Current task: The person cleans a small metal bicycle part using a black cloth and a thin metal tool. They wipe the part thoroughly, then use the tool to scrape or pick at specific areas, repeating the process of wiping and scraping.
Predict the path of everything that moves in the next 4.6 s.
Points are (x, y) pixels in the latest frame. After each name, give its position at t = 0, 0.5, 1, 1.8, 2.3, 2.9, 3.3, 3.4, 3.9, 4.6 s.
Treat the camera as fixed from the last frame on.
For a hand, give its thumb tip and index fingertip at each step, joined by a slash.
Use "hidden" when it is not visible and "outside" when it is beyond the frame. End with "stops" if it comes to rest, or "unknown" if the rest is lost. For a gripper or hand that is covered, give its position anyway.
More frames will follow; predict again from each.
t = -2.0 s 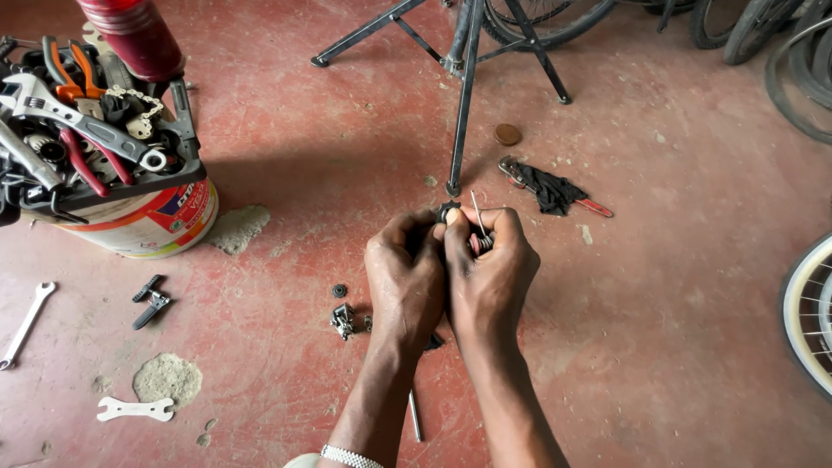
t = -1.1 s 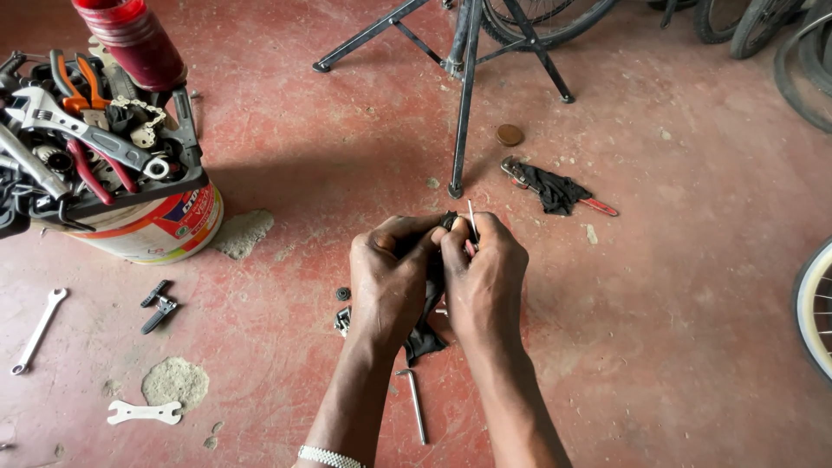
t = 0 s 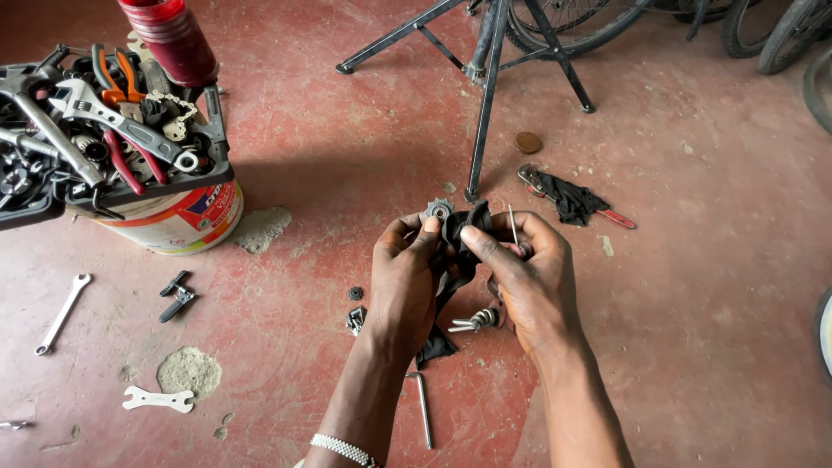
small gray toothed pulley wheel: (439, 212) (445, 213) (427, 211) (449, 216) (452, 222) (457, 222) (459, 217) (456, 218) (451, 215) (458, 213)
black cloth: (458, 257) (444, 270) (439, 277) (450, 268) (451, 262) (430, 246) hidden hidden hidden hidden
red folding hex key multi-tool: (501, 292) (487, 280) (473, 267) (466, 230) (460, 232) (462, 229) (468, 225) (463, 223) (464, 223) (471, 221)
left hand: (434, 219)/(441, 219) (437, 221)/(441, 222) (421, 221)/(426, 222) (443, 222)/(447, 224) (445, 227)/(453, 220) (452, 231)/(458, 226) (455, 225)/(460, 221) (453, 228)/(459, 222) (447, 226)/(449, 221) (453, 226)/(457, 221)
right hand: (473, 231)/(486, 230) (450, 224)/(464, 268) (440, 228)/(462, 289) (465, 232)/(460, 245) (465, 232)/(462, 248) (459, 236)/(463, 249) (457, 233)/(462, 246) (458, 233)/(463, 245) (451, 230)/(458, 241) (460, 229)/(468, 239)

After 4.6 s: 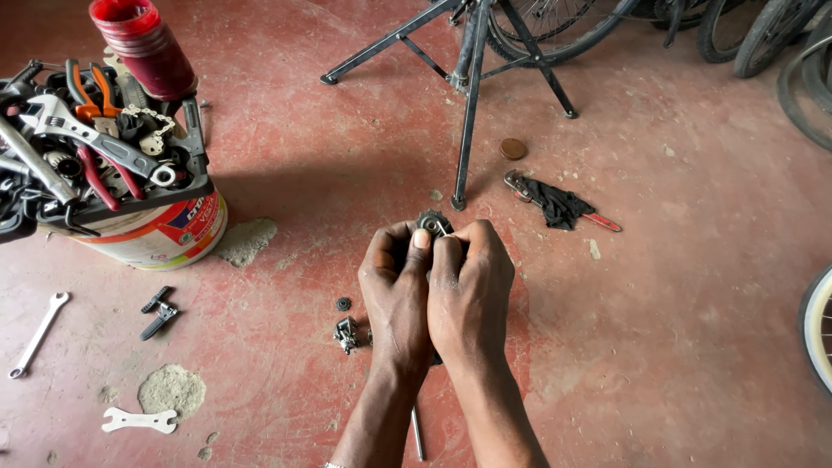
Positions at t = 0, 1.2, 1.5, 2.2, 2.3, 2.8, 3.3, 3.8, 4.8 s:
small gray toothed pulley wheel: (432, 224) (435, 229) (436, 227) (418, 216) (419, 217) (422, 222) (424, 226) (427, 231) (441, 240)
black cloth: hidden hidden hidden (428, 272) (435, 257) (435, 265) (439, 271) (442, 275) (448, 276)
red folding hex key multi-tool: (443, 231) (440, 236) (441, 235) (459, 297) (463, 291) (467, 261) (471, 276) (448, 327) (456, 329)
left hand: (426, 237)/(431, 232) (430, 237)/(435, 232) (433, 236)/(436, 228) (407, 227)/(413, 227) (411, 225)/(413, 224) (430, 250)/(440, 246) (437, 252)/(440, 247) (414, 232)/(425, 236) (454, 256)/(451, 240)
right hand: (433, 240)/(442, 250) (429, 242)/(442, 247) (432, 239)/(447, 244) (435, 238)/(439, 230) (450, 232)/(450, 229) (449, 240)/(443, 233) (450, 250)/(444, 262) (456, 244)/(441, 263) (474, 236)/(466, 241)

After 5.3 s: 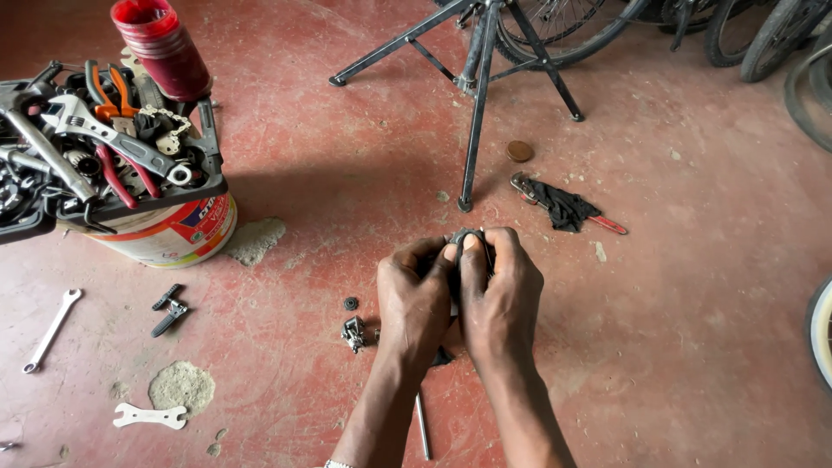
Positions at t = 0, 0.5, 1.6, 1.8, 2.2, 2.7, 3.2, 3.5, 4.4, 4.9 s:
small gray toothed pulley wheel: (463, 239) (448, 236) (456, 230) (459, 232) (457, 232) (462, 226) (472, 234) (474, 230) (479, 243) (447, 220)
black cloth: (455, 279) (442, 293) (446, 275) (449, 280) (451, 285) (453, 287) (454, 293) (457, 289) (458, 302) (447, 282)
red folding hex key multi-tool: (475, 297) (481, 271) (483, 276) (487, 276) (496, 271) (501, 264) (496, 258) (500, 255) (500, 268) (486, 296)
left hand: (458, 251)/(462, 243) (442, 249)/(449, 240) (440, 240)/(446, 233) (444, 244)/(453, 237) (447, 237)/(455, 231) (455, 243)/(457, 234) (461, 255)/(468, 239) (463, 254)/(468, 240) (471, 262)/(473, 246) (446, 236)/(442, 229)
right hand: (471, 238)/(472, 243) (449, 246)/(462, 247) (458, 252)/(465, 237) (462, 248)/(467, 241) (467, 247)/(467, 235) (473, 240)/(473, 224) (478, 242)/(471, 226) (479, 238)/(472, 222) (484, 247)/(477, 237) (479, 234)/(471, 240)

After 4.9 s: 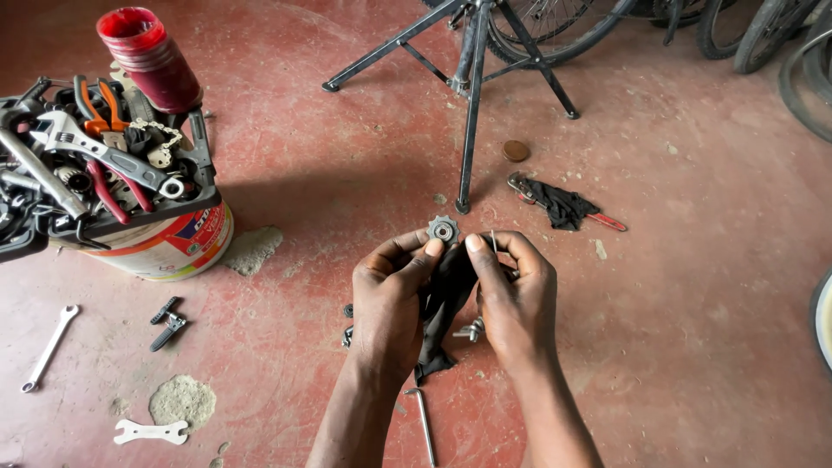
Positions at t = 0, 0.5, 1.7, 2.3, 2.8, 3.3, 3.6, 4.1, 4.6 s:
small gray toothed pulley wheel: (443, 230) (426, 223) (457, 257) (449, 249) (461, 256) (427, 236) (442, 245) (423, 240) (405, 235)
black cloth: (445, 292) (436, 301) (439, 310) (437, 302) (442, 313) (431, 294) (440, 300) (459, 285) (465, 319)
red folding hex key multi-tool: (485, 306) (489, 313) (472, 277) (467, 328) (475, 274) (480, 305) (489, 281) (504, 314) (515, 339)
left hand: (442, 246)/(439, 239) (417, 239)/(423, 228) (448, 266)/(451, 265) (441, 262)/(448, 255) (449, 266)/(454, 261) (420, 244)/(420, 243) (437, 255)/(442, 247) (451, 273)/(461, 273) (389, 238)/(399, 239)
right hand: (475, 243)/(468, 249) (453, 279)/(444, 268) (457, 264)/(453, 268) (455, 256)/(449, 259) (454, 262)/(462, 265) (451, 254)/(449, 252) (447, 251)/(457, 230) (473, 253)/(472, 265) (521, 259)/(514, 287)

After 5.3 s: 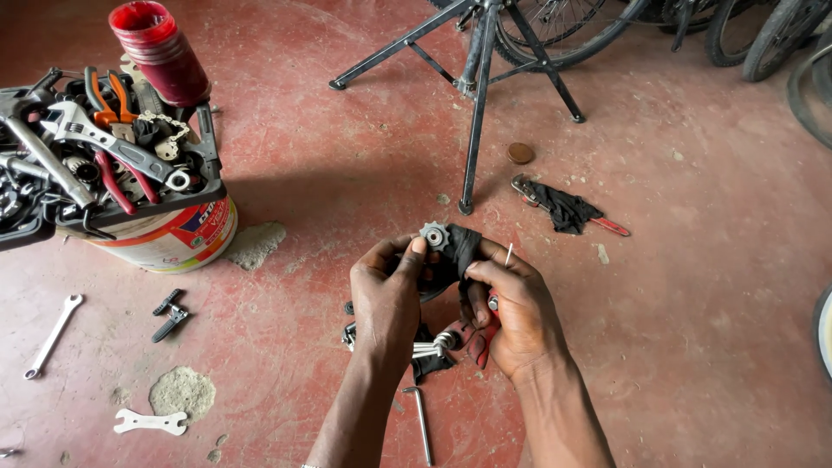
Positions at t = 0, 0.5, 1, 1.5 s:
black cloth: (455, 260) (454, 267) (455, 278) (458, 289)
left hand: (422, 243)/(425, 242) (419, 248)/(422, 249) (445, 260)/(445, 256) (449, 254)/(456, 256)
right hand: (471, 256)/(464, 259) (475, 247)/(471, 231) (452, 265)/(452, 241) (477, 255)/(459, 259)

